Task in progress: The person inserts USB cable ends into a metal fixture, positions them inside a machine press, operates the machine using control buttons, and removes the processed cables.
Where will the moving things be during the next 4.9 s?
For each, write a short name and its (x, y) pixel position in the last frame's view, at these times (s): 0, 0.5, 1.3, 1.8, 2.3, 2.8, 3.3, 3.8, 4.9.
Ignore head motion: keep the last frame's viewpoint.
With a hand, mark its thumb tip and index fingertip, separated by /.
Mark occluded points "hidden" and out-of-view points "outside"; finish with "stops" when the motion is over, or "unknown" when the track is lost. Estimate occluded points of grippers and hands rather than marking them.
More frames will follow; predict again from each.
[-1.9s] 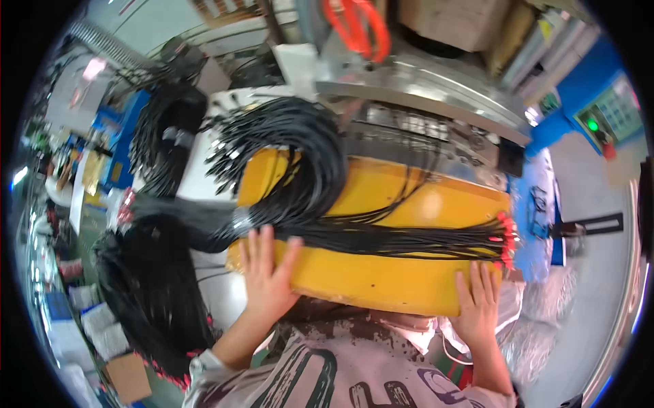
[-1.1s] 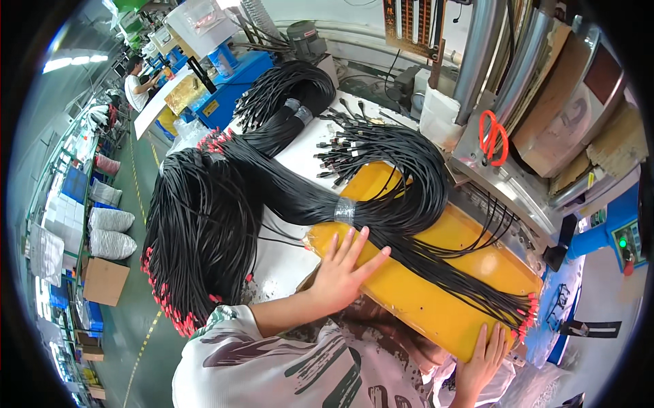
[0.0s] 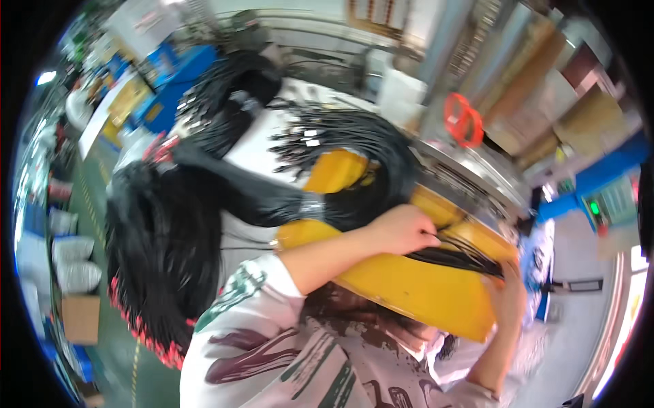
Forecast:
metal fixture bar: hidden hidden (474, 200) (480, 234) (505, 238) (484, 204) (479, 218) (476, 222) (469, 229)
bunch of black USB cables: (455, 243) (453, 277) (438, 270) (444, 275) (448, 279) (447, 280) (442, 282) (445, 282) (448, 280)
left hand: (434, 244)/(423, 240) (430, 266)/(424, 266) (452, 230)/(455, 233) (455, 231)/(457, 227) (463, 242)/(465, 241) (465, 244)/(463, 247) (463, 245)/(457, 251) (463, 233)/(461, 244) (452, 231)/(454, 231)
right hand: (486, 279)/(499, 257) (469, 269)/(468, 261) (467, 206)/(474, 194) (471, 241)/(481, 234) (505, 254)/(493, 252) (479, 233)/(479, 214) (469, 241)/(479, 219) (468, 243)/(476, 223) (467, 253)/(476, 234)

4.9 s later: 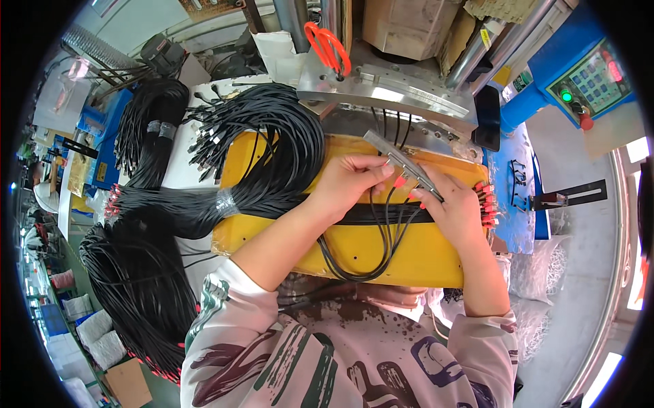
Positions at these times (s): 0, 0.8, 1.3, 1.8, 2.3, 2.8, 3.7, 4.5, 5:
metal fixture bar: (405, 165) (435, 194) (432, 193) (435, 194) (435, 194) (430, 186) hidden hidden hidden
metal fixture bar: hidden hidden (383, 89) (419, 110) (394, 116) hidden hidden hidden hidden
bunch of black USB cables: (390, 129) (379, 156) (376, 163) (383, 154) (344, 228) hidden hidden hidden hidden
bunch of black USB cables: (391, 235) (399, 245) (394, 244) (396, 241) (396, 241) (396, 243) (391, 164) (394, 159) (394, 159)
left hand: (391, 172)/(397, 171) (397, 118)/(399, 121) (382, 139)/(392, 149) (398, 103)/(408, 104) (344, 178)/(358, 185) (363, 186)/(358, 179) (404, 101)/(382, 81) (290, 260)/(285, 225) (284, 255)/(280, 221)
right hand: (422, 191)/(428, 167) (429, 163)/(427, 159) (430, 157)/(428, 153) (458, 71)/(449, 70) (420, 129)/(429, 124) (469, 193)/(474, 187) (410, 82)/(419, 70) (441, 272)/(436, 249) (435, 274)/(435, 247)

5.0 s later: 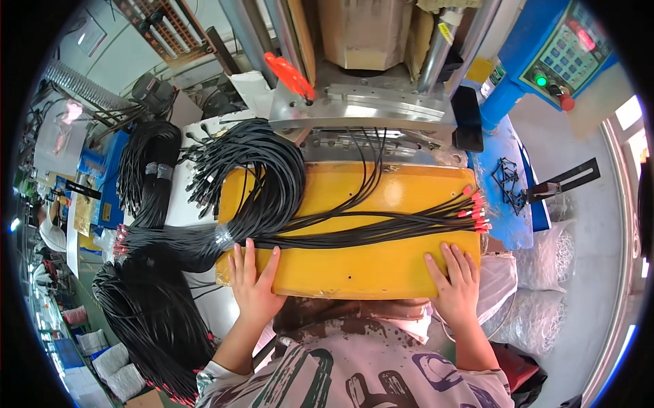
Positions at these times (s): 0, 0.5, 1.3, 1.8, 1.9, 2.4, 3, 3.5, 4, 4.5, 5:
metal fixture bar: hidden hidden hidden hidden hidden (396, 148) (484, 106) hidden (417, 170) (405, 153) (400, 158)
bunch of black USB cables: (409, 216) (396, 211) (387, 197) (368, 278) (369, 284) (378, 248) (379, 229) (386, 223) (390, 234) (385, 262) (380, 264)
left hand: (286, 280)/(278, 249) (374, 227)/(378, 210) (340, 213)/(341, 212) (380, 259)/(379, 266) (401, 265)/(402, 271) (386, 197)/(392, 197) (378, 190)/(382, 186) (387, 183)/(389, 178) (387, 189)/(392, 185) (395, 219)/(400, 216) (397, 223)/(398, 218)
right hand: (435, 284)/(431, 258) outside (356, 299)/(351, 275) (396, 235)/(383, 222) (407, 236)/(400, 217) (399, 158)/(405, 141) (508, 157)/(485, 154) unknown

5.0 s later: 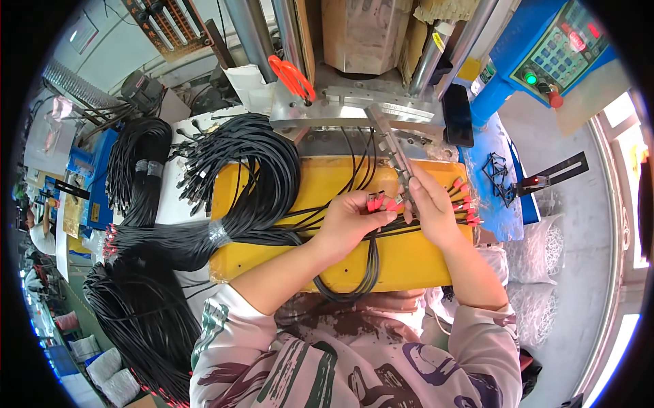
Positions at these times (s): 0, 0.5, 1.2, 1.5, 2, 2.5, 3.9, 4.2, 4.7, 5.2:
metal fixture bar: (392, 151) (389, 150) (391, 156) (380, 168) (360, 176) (367, 192) (379, 207) (379, 207) (379, 207) (406, 203)
bunch of black USB cables: (361, 171) (361, 171) (361, 171) (361, 171) hidden hidden (376, 154) (364, 130) (304, 263) hidden
bunch of black USB cables: (373, 257) (373, 258) (372, 252) (369, 254) (361, 256) (356, 262) (363, 265) (363, 265) (363, 265) (380, 256)
left hand: (391, 215)/(392, 210) (390, 212)/(390, 207) (389, 209)/(388, 204) (388, 208)/(385, 206) (376, 196)/(380, 197) (374, 180)/(378, 194) (389, 128)/(389, 130) (382, 116)/(380, 107) (323, 215)/(328, 217) (348, 227)/(339, 218)
right hand: (412, 181)/(402, 160) (413, 183)/(403, 160) (405, 188)/(399, 165) (398, 194)/(401, 165) (389, 199)/(389, 176) (392, 198)/(404, 172) (414, 105)/(414, 100) (403, 97)/(403, 91) (387, 140)/(395, 131) (445, 200)/(452, 191)

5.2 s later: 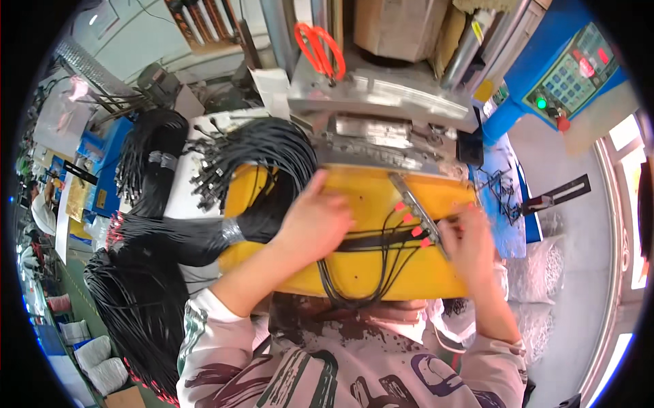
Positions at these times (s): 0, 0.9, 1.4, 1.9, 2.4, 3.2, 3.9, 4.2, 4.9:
bunch of black USB cables: (390, 263) (380, 188) (380, 181) stops
bunch of black USB cables: hidden hidden hidden hidden hidden (402, 210) (375, 289) (369, 257) (381, 256)
left hand: (359, 235)/(351, 226) (391, 126)/(368, 110) (353, 254)/(353, 209) (284, 279)/(288, 249) (296, 278)/(298, 246) (376, 223)/(371, 222) (404, 255)/(409, 257) (390, 200)/(397, 201) (399, 211)/(402, 207)
right hand: (453, 214)/(459, 206) (397, 112)/(404, 101) (408, 216)/(406, 195) (434, 285)/(431, 261) (431, 283)/(437, 256) (416, 237)/(423, 219) (408, 237)/(405, 218) (398, 180)/(396, 166) (428, 182)/(417, 171)

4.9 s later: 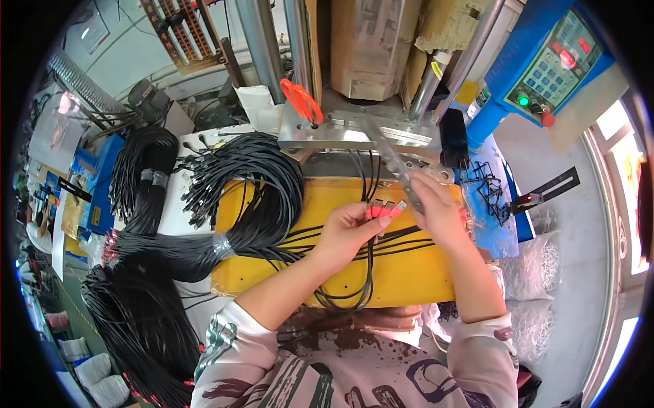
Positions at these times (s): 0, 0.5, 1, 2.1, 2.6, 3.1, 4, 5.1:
metal fixture bar: (393, 163) (394, 167) (380, 173) (377, 187) (373, 187) (411, 216) (409, 216) (416, 217)
bunch of black USB cables: (370, 265) (367, 262) (367, 260) (367, 260) (363, 259) (378, 259) (377, 264) (383, 262)
left hand: (385, 220)/(389, 215) (380, 214)/(384, 211) (379, 212)/(384, 214) (354, 188)/(369, 199) (349, 186)/(364, 194) outside outside (372, 144)/(377, 145)
right hand: (414, 189)/(402, 178) (399, 198)/(398, 178) (395, 205)/(397, 180) (395, 209)/(395, 187) (393, 212)/(391, 194) (414, 196)/(412, 191) (416, 196)/(412, 189) (413, 101)/(409, 100)

